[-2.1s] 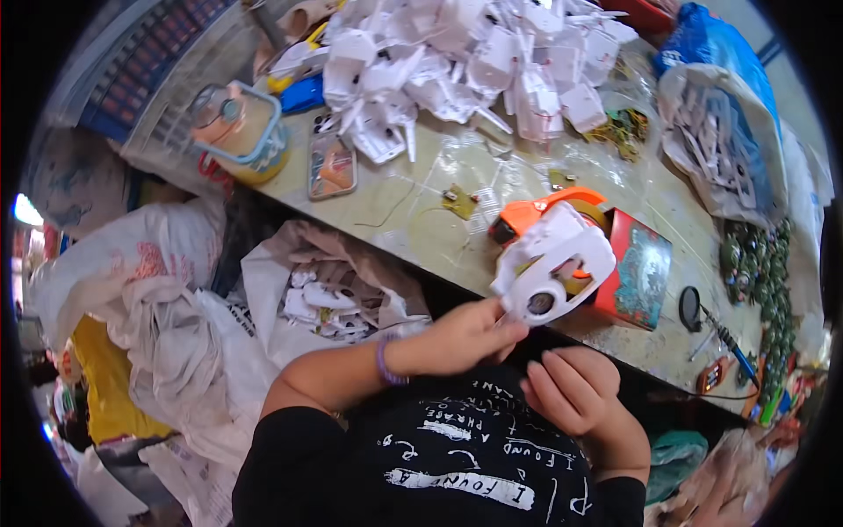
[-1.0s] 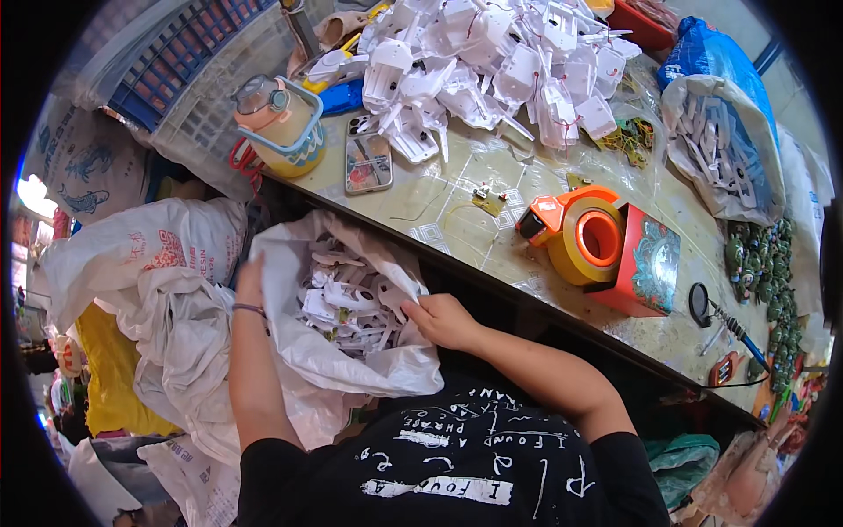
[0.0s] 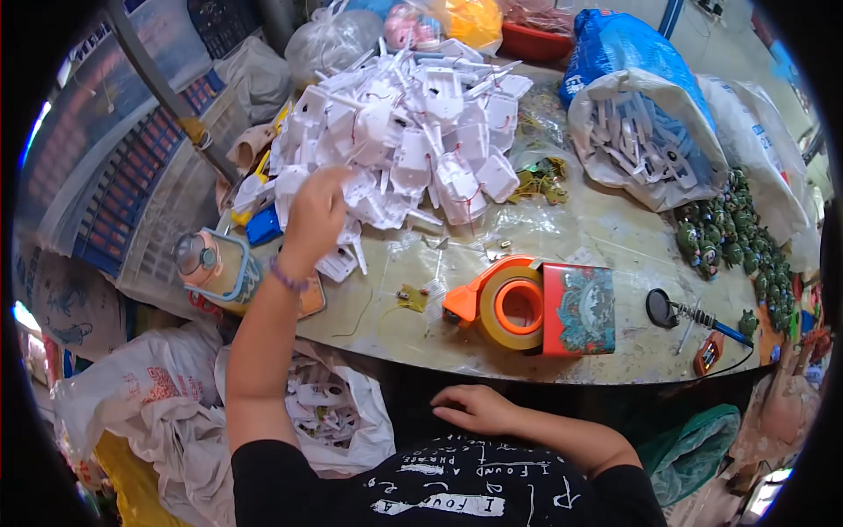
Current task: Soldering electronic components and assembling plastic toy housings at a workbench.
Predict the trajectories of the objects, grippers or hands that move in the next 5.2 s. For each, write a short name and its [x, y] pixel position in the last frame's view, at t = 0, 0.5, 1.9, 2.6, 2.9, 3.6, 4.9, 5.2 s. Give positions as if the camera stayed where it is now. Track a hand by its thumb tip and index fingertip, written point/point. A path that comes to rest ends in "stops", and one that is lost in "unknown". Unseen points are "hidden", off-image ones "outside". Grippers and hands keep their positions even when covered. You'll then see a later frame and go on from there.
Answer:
white back shell with red wire: hidden [387, 93] [515, 305] stops
green circuit board with yellow wires: hidden hidden hidden [570, 209] [568, 283] [552, 317] [489, 246] [512, 280]
white front shell with speaker: hidden hidden hidden hidden hidden [638, 170] [594, 299] [605, 297]
left hand: [344, 193]/[345, 172] [340, 69]/[345, 62] [430, 352]/[415, 321] [436, 350]/[430, 327] [433, 341]/[429, 318] [426, 344]/[428, 324] [494, 230]/[490, 226] [515, 261]/[511, 260]
right hand: [435, 415]/[433, 403] [486, 408]/[481, 398] [590, 180]/[591, 177] [590, 198]/[583, 192] [598, 283]/[591, 272] [634, 178]/[639, 166] [571, 379]/[575, 366] [585, 359]/[600, 339]

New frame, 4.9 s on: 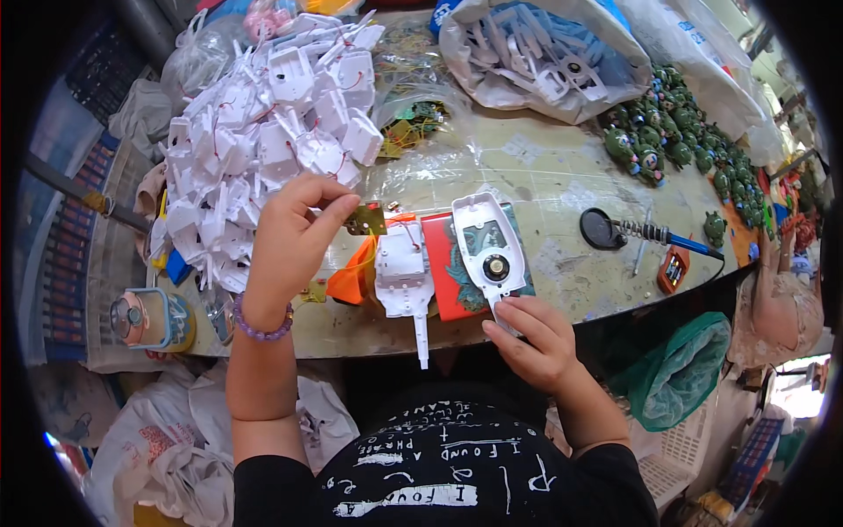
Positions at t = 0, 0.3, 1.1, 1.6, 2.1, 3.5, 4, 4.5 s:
white back shell with red wire: [403, 270] [403, 270] [403, 270] [406, 274] [408, 283] stops
green circuit board with yellow wires: [365, 219] [398, 247] [466, 225] [490, 259] [536, 225] [476, 234] [470, 254] [464, 260]
white front shell with speaker: [489, 248] [482, 248] [501, 189] stops
left hand: [350, 205]/[348, 200] [378, 231]/[375, 231] [400, 249]/[406, 236] [417, 226]/[402, 222] [423, 251]/[408, 213] [416, 255]/[398, 252] [435, 249]/[418, 243] [425, 258]/[412, 248]
right hand: [497, 338]/[491, 326] [494, 320]/[500, 297] [476, 241]/[473, 214] [497, 255]/[491, 245] [547, 211]/[538, 211] [501, 222]/[498, 209] [476, 226]/[467, 214] [445, 245]/[439, 229]

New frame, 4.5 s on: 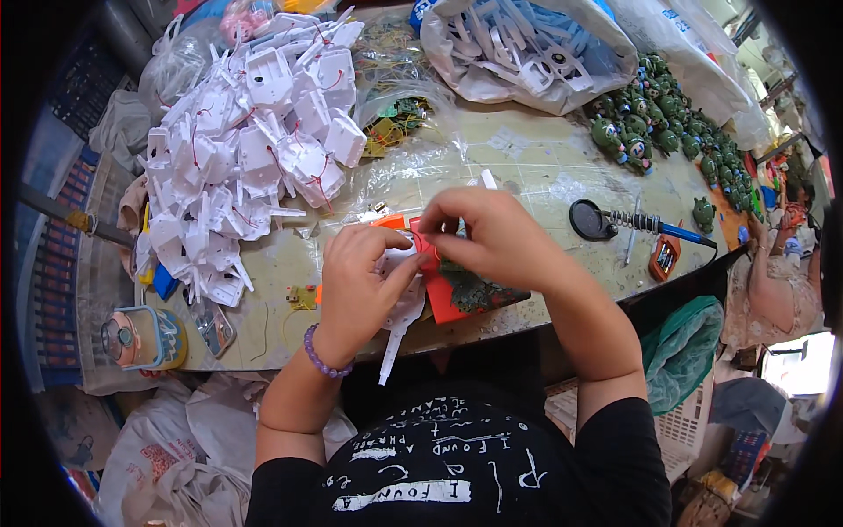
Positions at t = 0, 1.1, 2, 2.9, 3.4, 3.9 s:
white back shell with red wire: [404, 290] [408, 293] [425, 315] stops
blue-handled soldering iron: [665, 229] [665, 229] [665, 229] [665, 229] [677, 227] [585, 352]
left hand: [415, 259]/[402, 249] [420, 267]/[418, 258] [424, 282]/[426, 275] [423, 285]/[427, 275] [421, 284]/[426, 276] [433, 286]/[437, 279]
right hand: [435, 244]/[428, 229] [445, 263]/[443, 243] [628, 258]/[634, 253] [615, 253]/[621, 249] [687, 219]/[680, 219] [602, 393]/[610, 377]

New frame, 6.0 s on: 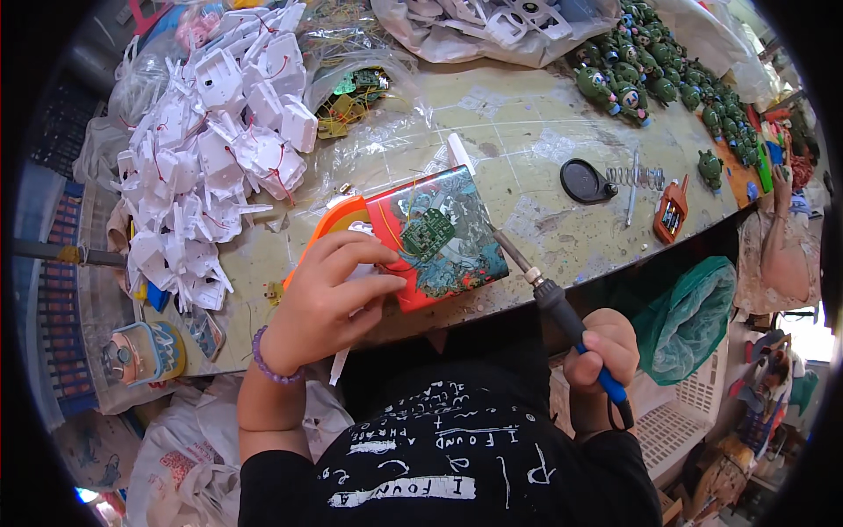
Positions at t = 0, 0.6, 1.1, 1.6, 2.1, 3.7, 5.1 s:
blue-handled soldering iron: [566, 319] [551, 301] [556, 316] [538, 332] [530, 339] [517, 350] [670, 182]
left hand: [379, 295]/[396, 284] [403, 265]/[412, 254] [411, 266]/[407, 258] [410, 268]/[403, 263] [406, 270]/[404, 264] [408, 270]/[405, 266] [434, 261]/[425, 218]
right hand: [570, 355]/[583, 339] [567, 326]/[573, 306] [573, 355]/[576, 328] [549, 357]/[557, 344] [530, 363]/[543, 352] [516, 381]/[527, 371] [642, 203]/[644, 200]

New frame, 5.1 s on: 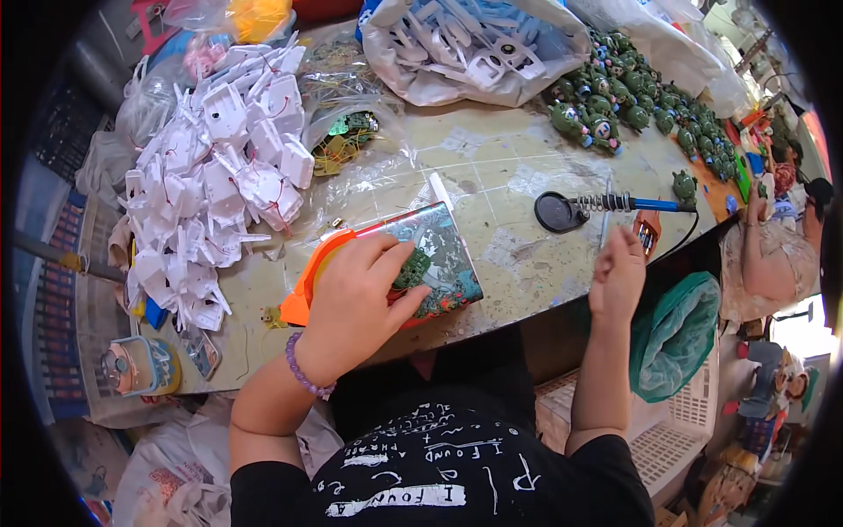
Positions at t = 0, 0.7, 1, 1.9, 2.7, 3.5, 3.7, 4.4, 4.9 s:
green circuit board with yellow wires: [411, 269] [340, 262] [326, 272] [315, 302] [333, 305] hidden hidden hidden hidden
white front shell with speaker: [441, 194] [468, 219] [397, 280] [400, 293] [412, 262] [419, 289] stops
left hand: [417, 288]/[409, 249] [338, 285]/[345, 240] [323, 294]/[324, 242] [347, 303]/[337, 247] [335, 283]/[334, 268] [382, 289]/[381, 279] [382, 289]/[381, 281] [384, 288]/[380, 284] [386, 283]/[383, 279]
right hand: [612, 228]/[615, 225] [423, 183]/[428, 143] [361, 258]/[360, 229] [362, 286]/[354, 281] [451, 297]/[436, 280] [430, 284]/[425, 267] [414, 287]/[411, 273] [455, 262]/[450, 247] [619, 230]/[626, 223]

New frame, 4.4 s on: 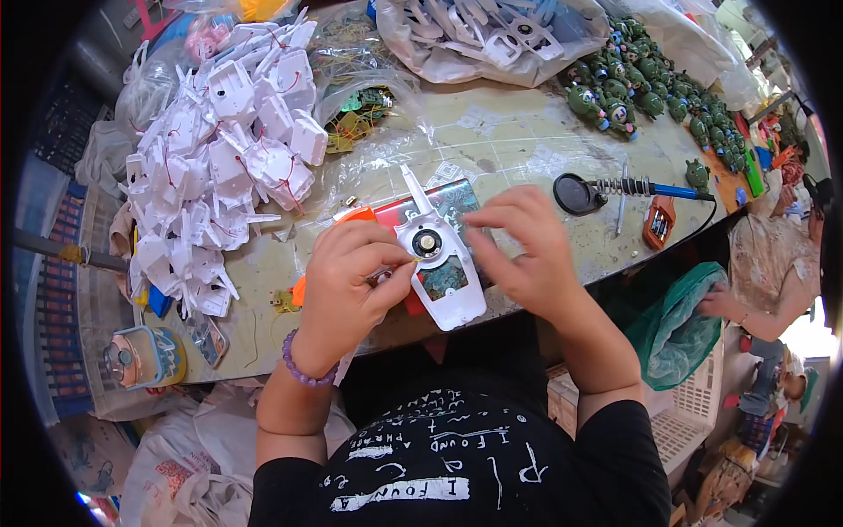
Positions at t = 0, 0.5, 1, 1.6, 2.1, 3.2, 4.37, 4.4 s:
blue-handled soldering iron: [655, 190] [655, 190] [727, 226] [512, 323] [504, 325] [547, 327] [532, 324] [532, 324]
right hand: [479, 241]/[474, 226] [637, 214]/[644, 209] [750, 229]/[740, 228] [534, 387]/[554, 351] [517, 378]/[541, 354] [555, 386]/[582, 360] [544, 382]/[569, 357] [544, 381]/[569, 356]

